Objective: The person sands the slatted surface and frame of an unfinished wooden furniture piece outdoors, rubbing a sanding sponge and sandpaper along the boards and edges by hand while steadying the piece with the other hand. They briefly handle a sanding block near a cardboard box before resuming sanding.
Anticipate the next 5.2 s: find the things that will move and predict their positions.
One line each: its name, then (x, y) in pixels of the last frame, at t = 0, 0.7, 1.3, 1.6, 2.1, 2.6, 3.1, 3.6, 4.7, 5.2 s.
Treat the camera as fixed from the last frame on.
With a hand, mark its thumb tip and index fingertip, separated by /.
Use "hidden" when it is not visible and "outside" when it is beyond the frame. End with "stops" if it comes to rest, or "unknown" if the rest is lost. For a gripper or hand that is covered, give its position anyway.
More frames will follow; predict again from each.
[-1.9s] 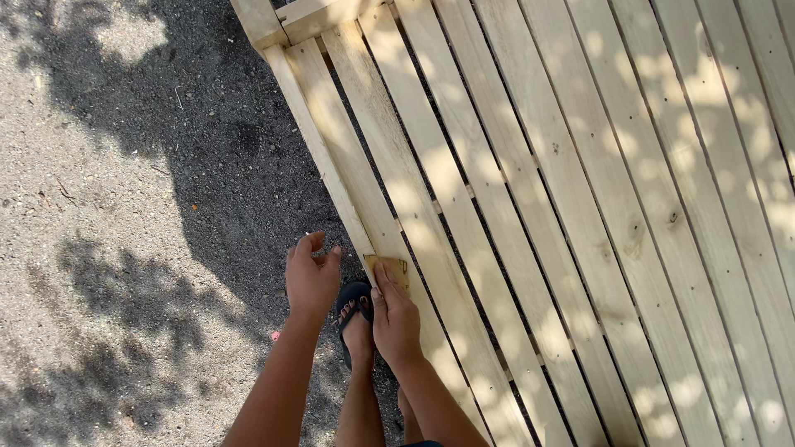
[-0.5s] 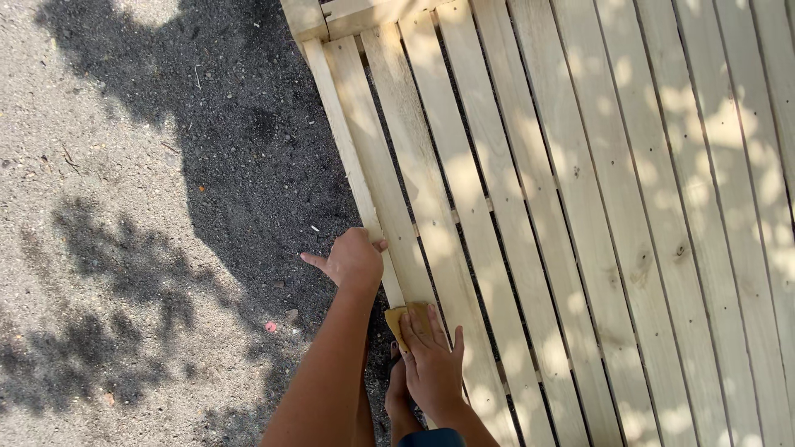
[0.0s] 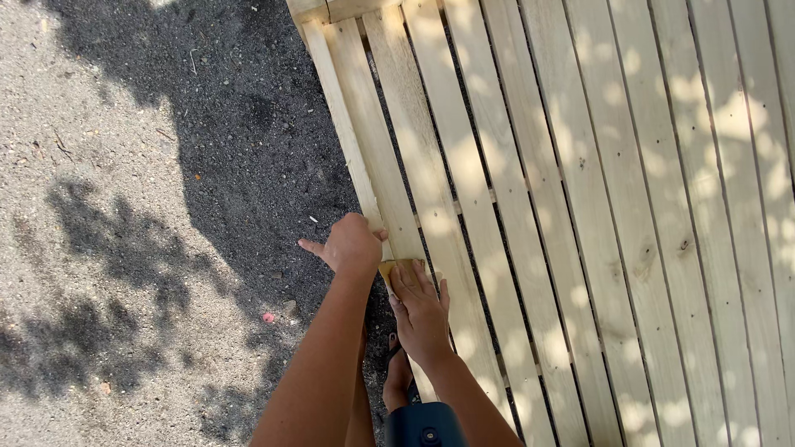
yellow-tan sandpaper sheet: (401, 277) (420, 321) (409, 279) (402, 280) (395, 299) (390, 306) (435, 325) (396, 305) (396, 303) (402, 292)
left hand: (383, 234)/(367, 239) (392, 246)/(376, 214) (372, 267)/(365, 262) (386, 213)/(342, 208) (378, 216)/(342, 217) stops
right hand: (399, 309)/(395, 284) (418, 340)/(414, 315) (390, 300)/(400, 269) (387, 311)/(397, 281) (377, 312)/(389, 284) (374, 309)/(391, 284) (402, 339)/(419, 313) (379, 316)/(390, 291) (377, 304)/(389, 279) (380, 304)/(388, 279)

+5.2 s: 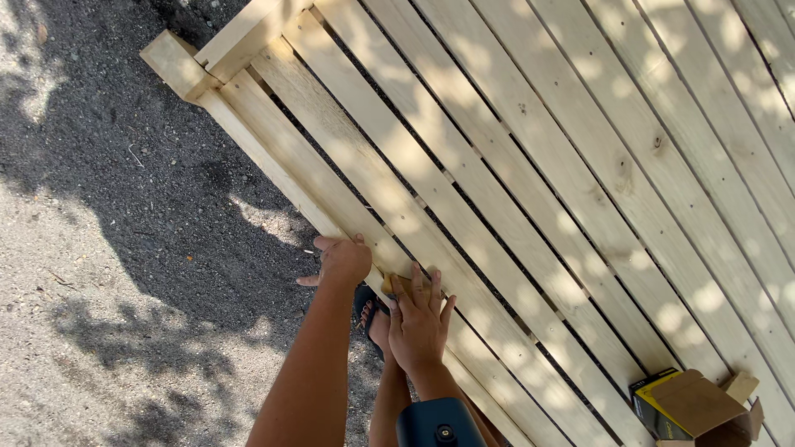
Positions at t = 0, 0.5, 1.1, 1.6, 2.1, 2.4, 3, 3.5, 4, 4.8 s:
yellow-tan sandpaper sheet: (411, 289) (414, 306) (377, 244) (364, 216) (361, 207) (416, 258) (414, 244) (407, 243) (409, 249) (428, 258)
left hand: (359, 232)/(329, 244) (361, 230)/(327, 245) (330, 254)/(340, 259) (330, 270)/(342, 271) (342, 286)/(350, 281) (350, 282)/(358, 279) (355, 274)/(362, 271) (333, 254)/(337, 254) (337, 281)/(342, 280) (373, 292)/(376, 291)
right hand: (395, 308)/(395, 282) (393, 318)/(392, 288) (374, 278)/(357, 257) (369, 264)/(362, 254) (374, 252)/(354, 239) (417, 288)/(394, 274) (424, 268)/(399, 260) (421, 271)/(396, 266) (428, 279)/(408, 273) (439, 268)/(411, 263)

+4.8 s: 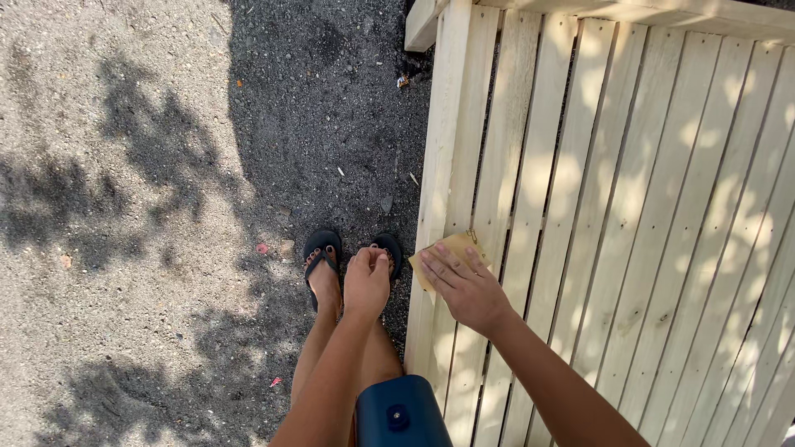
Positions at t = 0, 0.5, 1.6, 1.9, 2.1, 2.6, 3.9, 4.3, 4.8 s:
yellow-tan sandpaper sheet: (448, 260) (442, 225) (457, 217) (477, 155) (448, 235) (445, 211) (433, 217) (420, 272) (408, 220)
left hand: (385, 249)/(383, 249) (370, 247)/(369, 246) (365, 213)/(364, 213) (389, 204)/(387, 202) (396, 193)/(395, 192) (437, 133)/(423, 132) (429, 144)/(401, 130) (419, 134)/(403, 66) (437, 129)/(483, 107)
right hand: (451, 274)/(433, 253) (435, 261)/(414, 245) (449, 226)/(428, 205) (460, 172)/(469, 142) (429, 231)/(444, 204) (424, 207)/(440, 180) (410, 225)/(423, 194) (398, 268)/(414, 245) (383, 206)/(414, 187)

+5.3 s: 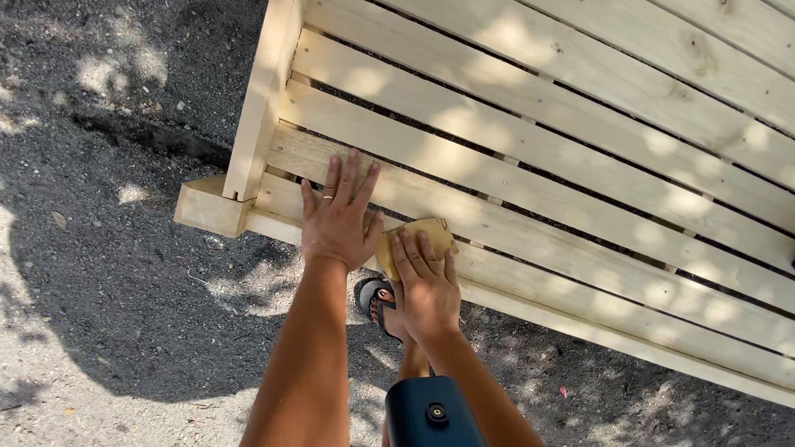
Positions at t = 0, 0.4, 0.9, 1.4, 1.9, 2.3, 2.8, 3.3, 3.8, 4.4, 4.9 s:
yellow-tan sandpaper sheet: (416, 248) (418, 250) (470, 277) (452, 287) (403, 247) (409, 264) (396, 253) (403, 265) (424, 287) (438, 298) (354, 266)
left hand: (377, 219)/(375, 164) (362, 216)/(365, 162) (353, 212)/(360, 157) (354, 209)/(358, 156) (354, 210)/(359, 157) (355, 210)/(361, 157) (352, 208)/(361, 159) (356, 218)/(362, 170) (346, 214)/(356, 170) (331, 222)/(354, 178) (328, 215)/(354, 176)
right hand: (405, 289)/(404, 253) (408, 293)/(408, 253) (440, 296)/(451, 267) (417, 292)/(428, 262) (387, 286)/(393, 250) (397, 300)/(408, 263) (381, 281)/(383, 256) (396, 297)/(405, 264) (399, 303)/(413, 276) (416, 304)/(441, 283) (327, 286)/(351, 258)

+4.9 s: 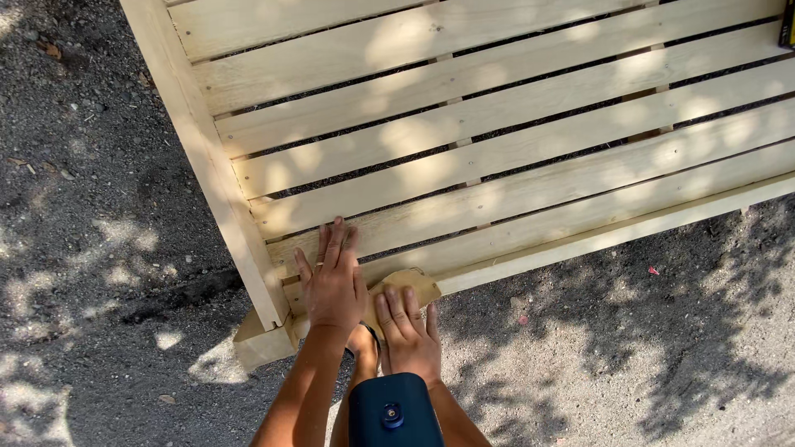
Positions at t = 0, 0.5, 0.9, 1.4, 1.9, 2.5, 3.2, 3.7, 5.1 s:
yellow-tan sandpaper sheet: (400, 296) (392, 302) (470, 285) (422, 276) (433, 288) (394, 292) (471, 271) (403, 294) (417, 294)
left hand: (352, 270)/(350, 227) (280, 270)/(237, 255) (263, 265)/(259, 259) (267, 264)/(262, 258) (269, 263)/(263, 257) (272, 264)/(267, 258) (270, 265)/(263, 256) (271, 266)/(264, 258) (251, 264)/(226, 242)
right hand: (390, 325)/(393, 292) (394, 332)/(384, 297) (456, 313)/(448, 277) (413, 316)/(415, 283) (401, 326)/(400, 287) (392, 329)/(392, 290) (423, 303)/(420, 276) (409, 326)/(404, 290) (420, 317)/(420, 281)

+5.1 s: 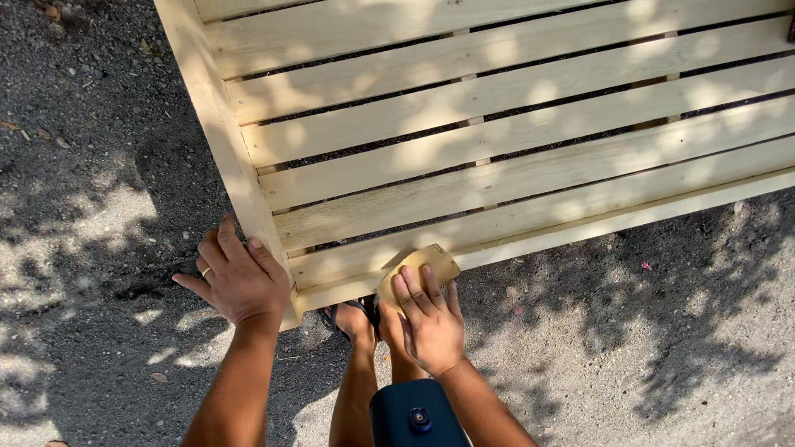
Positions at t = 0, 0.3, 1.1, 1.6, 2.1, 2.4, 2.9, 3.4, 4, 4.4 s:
yellow-tan sandpaper sheet: (417, 274) (530, 235) (461, 252) (518, 246) (523, 242) (519, 240) (490, 240) (407, 255) (543, 206) (542, 198)
left hand: (254, 237)/(229, 214) (252, 237)/(226, 212) (410, 236)/(402, 201) (393, 238)/(388, 197) (391, 240)/(388, 196) (388, 238)/(386, 195) (343, 238)/(337, 205) (336, 305)/(301, 290) (362, 359)/(324, 356) (402, 342)/(370, 344)
right hand: (420, 297)/(421, 262) (494, 263)/(494, 238) (463, 277)/(460, 247) (488, 266)/(488, 240) (478, 270)/(478, 242) (492, 268)/(492, 237) (482, 268)/(469, 237) (421, 280)/(391, 258) (538, 232)/(524, 203) (565, 220)/(537, 215)

